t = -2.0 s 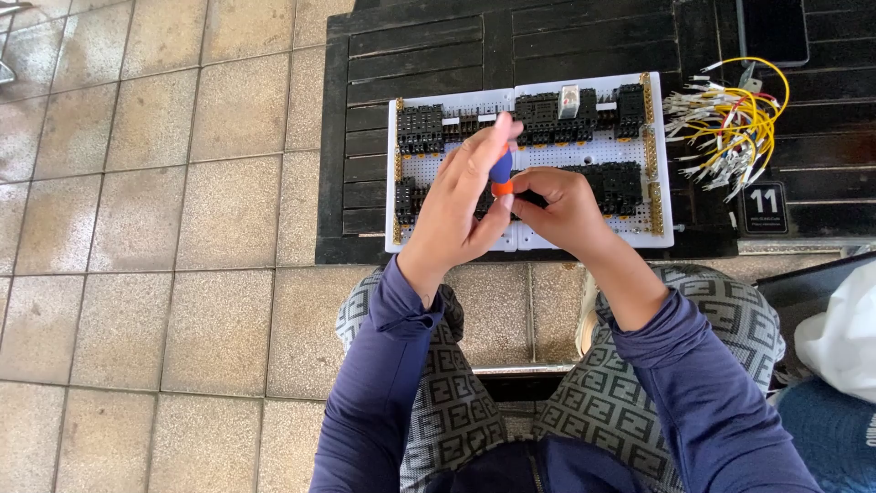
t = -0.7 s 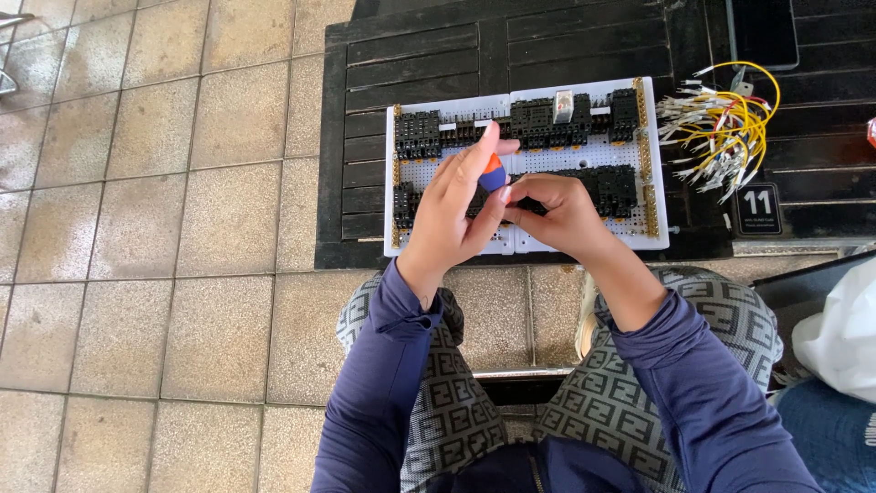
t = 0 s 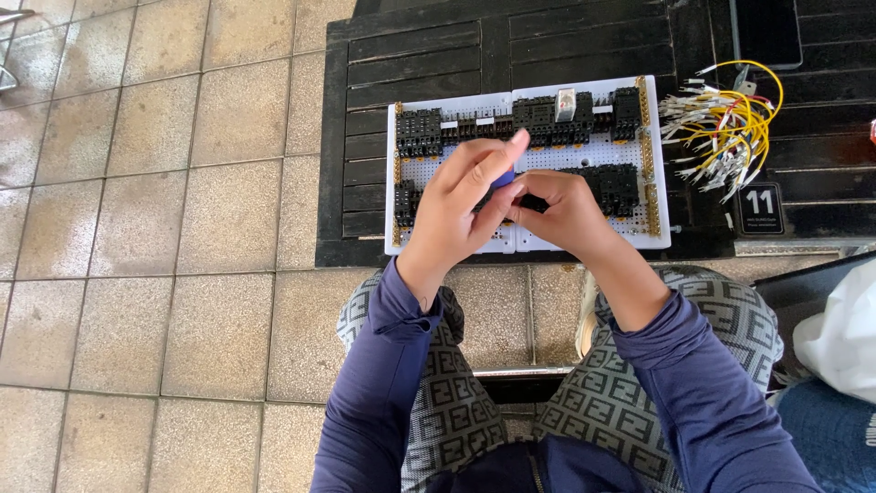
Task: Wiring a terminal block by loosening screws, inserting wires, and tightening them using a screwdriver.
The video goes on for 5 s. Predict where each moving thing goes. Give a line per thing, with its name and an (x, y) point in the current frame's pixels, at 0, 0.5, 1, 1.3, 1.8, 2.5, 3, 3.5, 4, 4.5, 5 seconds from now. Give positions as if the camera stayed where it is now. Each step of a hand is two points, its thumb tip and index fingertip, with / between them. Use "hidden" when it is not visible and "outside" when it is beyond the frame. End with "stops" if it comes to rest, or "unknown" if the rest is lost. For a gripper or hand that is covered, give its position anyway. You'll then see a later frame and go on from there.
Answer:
blue and orange screwdriver: (504, 179) (500, 176) (502, 176) (512, 166) (510, 168) (508, 174) (511, 161) (516, 163) stops
left hand: (517, 183)/(522, 132) (505, 187)/(496, 116) (523, 192)/(504, 121) (519, 181)/(508, 126) (510, 180)/(505, 122) (527, 180)/(520, 135) (516, 183)/(495, 114) (523, 184)/(496, 116) (523, 180)/(505, 122) (525, 187)/(514, 130) (519, 184)/(507, 125)
right hand: (502, 206)/(505, 203) (508, 201)/(505, 203) (509, 199)/(508, 206) (507, 192)/(506, 194) (505, 197)/(513, 185) (509, 197)/(503, 197) (520, 192)/(506, 188) (519, 192)/(514, 181) (516, 197)/(518, 188) (511, 202)/(527, 185) (520, 194)/(510, 189)

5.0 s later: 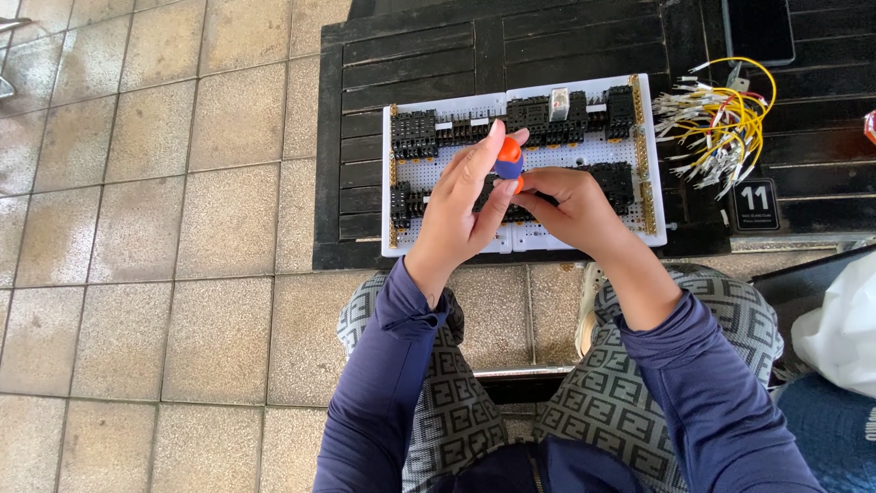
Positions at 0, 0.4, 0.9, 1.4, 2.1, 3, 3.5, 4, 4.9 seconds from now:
left hand: (512, 183)/(498, 126) (528, 182)/(506, 120) (515, 189)/(498, 132) (502, 184)/(501, 124) (530, 181)/(539, 133) (538, 184)/(526, 136) (515, 182)/(522, 120) (539, 180)/(522, 117) (526, 177)/(513, 120)
right hand: (515, 193)/(505, 189) (520, 195)/(516, 189) (515, 208)/(514, 201) (518, 203)/(518, 194) (519, 193)/(524, 200) (510, 213)/(509, 205) (517, 198)/(509, 196) (513, 196)/(516, 204) (517, 200)/(518, 189)

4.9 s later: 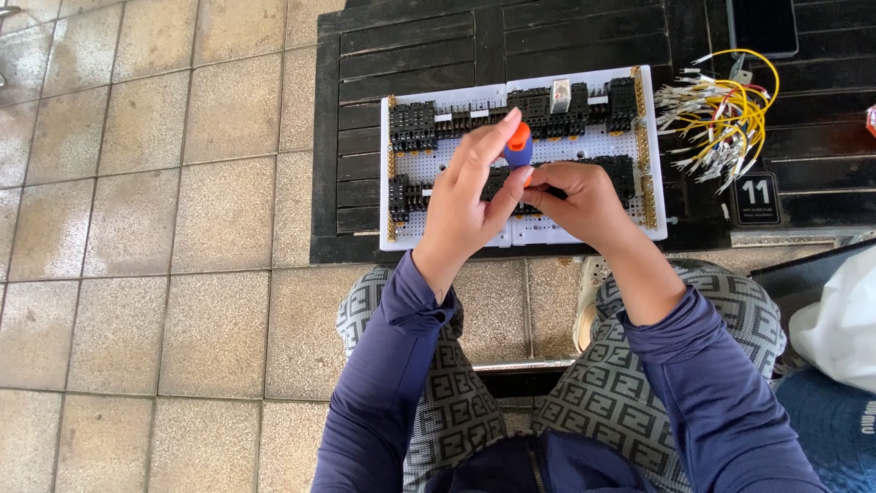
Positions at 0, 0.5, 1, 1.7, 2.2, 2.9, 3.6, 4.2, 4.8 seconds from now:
blue and orange screwdriver: (519, 156) (522, 160) (521, 159) (527, 160) (535, 148) (522, 164) (535, 154) (537, 149) (547, 159)
left hand: (527, 169)/(515, 111) (545, 163)/(529, 117) (525, 175)/(523, 105) (540, 169)/(538, 112) (540, 170)/(526, 112) (543, 172)/(537, 119) (540, 168)/(530, 100) (550, 169)/(535, 103) (549, 171)/(551, 110)
right hand: (517, 193)/(519, 182) (525, 192)/(528, 191) (527, 194)/(516, 190) (526, 191)/(517, 197) (523, 186)/(515, 180) (521, 187)/(515, 185) (528, 186)/(522, 175) (538, 177)/(524, 175) (542, 187)/(537, 179)

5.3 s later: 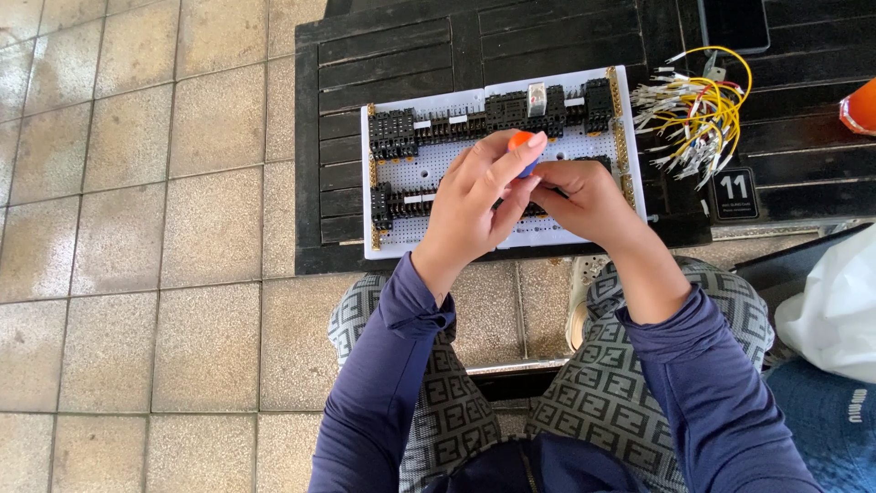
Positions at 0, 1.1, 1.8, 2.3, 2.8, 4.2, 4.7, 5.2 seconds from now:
blue and orange screwdriver: (524, 164) (541, 151) (547, 158) (544, 159) (536, 154) (516, 174) (527, 175) (513, 166)
left hand: (534, 176)/(541, 136) (550, 167)/(546, 115) (554, 173)/(555, 117) (548, 174)/(564, 118) (550, 170)/(548, 117) (527, 182)/(524, 127) (537, 182)/(551, 137) (523, 166)/(531, 97)
right hand: (529, 188)/(518, 187) (530, 183)/(519, 177) (536, 183)/(538, 178) (534, 187)/(531, 179) (539, 178)/(524, 180) (512, 193)/(517, 194) (519, 186)/(531, 203) (519, 194)/(512, 200)

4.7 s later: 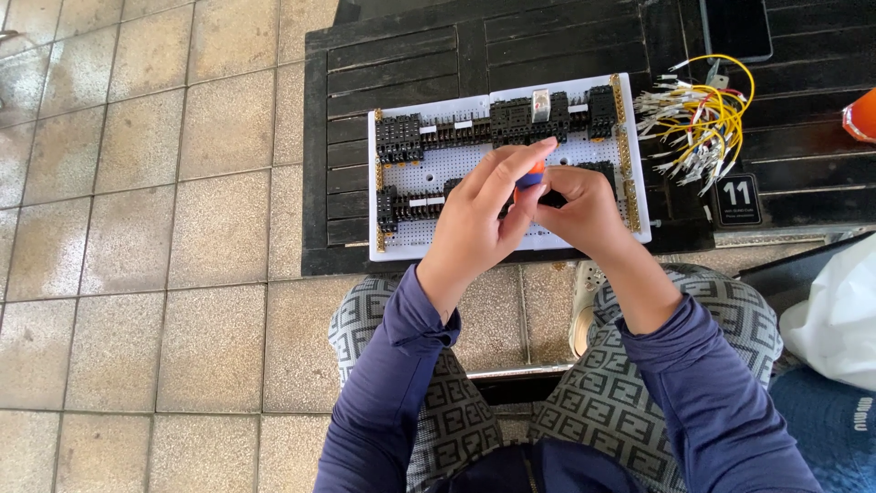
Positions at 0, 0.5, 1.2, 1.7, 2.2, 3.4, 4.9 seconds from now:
blue and orange screwdriver: (530, 179) (516, 170) (513, 177) (513, 166) (521, 163) (531, 164) (540, 171)
left hand: (539, 186)/(552, 142) (525, 170)/(533, 104) (544, 178)/(534, 122) (534, 179)/(512, 118) (532, 176)/(522, 117) (546, 178)/(523, 120) (544, 180)/(554, 128)
right hand: (522, 190)/(534, 207) (522, 198)/(515, 204) (514, 211)/(513, 194) (510, 205)/(507, 193) (520, 199)/(525, 189) (532, 196)/(520, 191) (543, 198)/(532, 193)

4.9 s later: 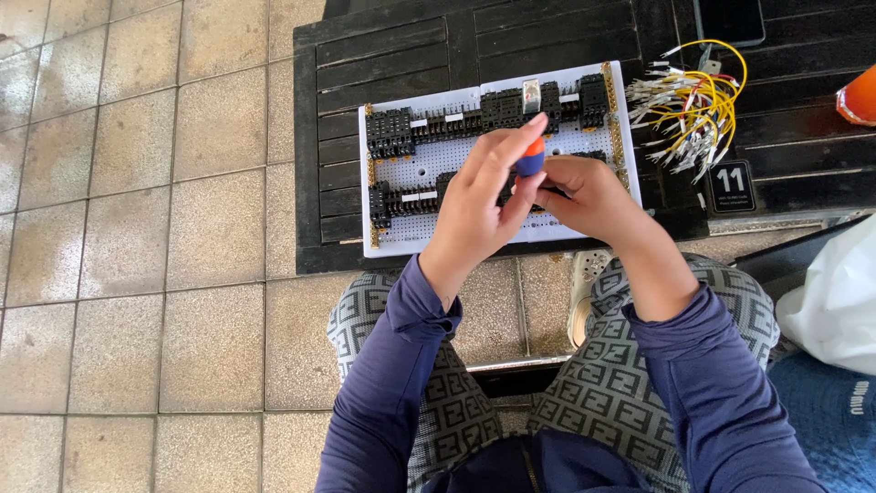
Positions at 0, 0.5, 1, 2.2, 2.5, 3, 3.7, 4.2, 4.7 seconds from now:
blue and orange screwdriver: (530, 162) (530, 160) (522, 166) (530, 149) (528, 155) (538, 146) (536, 151) (543, 147) (547, 150)
left hand: (533, 171)/(540, 117) (556, 157)/(526, 128) (569, 168)/(551, 97) (536, 165)/(537, 102) (547, 168)/(533, 112) (550, 161)/(537, 98) (553, 162)/(543, 108) (550, 163)/(541, 100) (570, 176)/(549, 108)
right hand: (535, 189)/(524, 185) (535, 177)/(544, 202) (532, 181)/(524, 193) (527, 183)/(512, 187) (526, 186)/(519, 190) (535, 180)/(536, 175) (530, 187)/(526, 176) (540, 179)/(534, 174) (550, 182)/(539, 180)

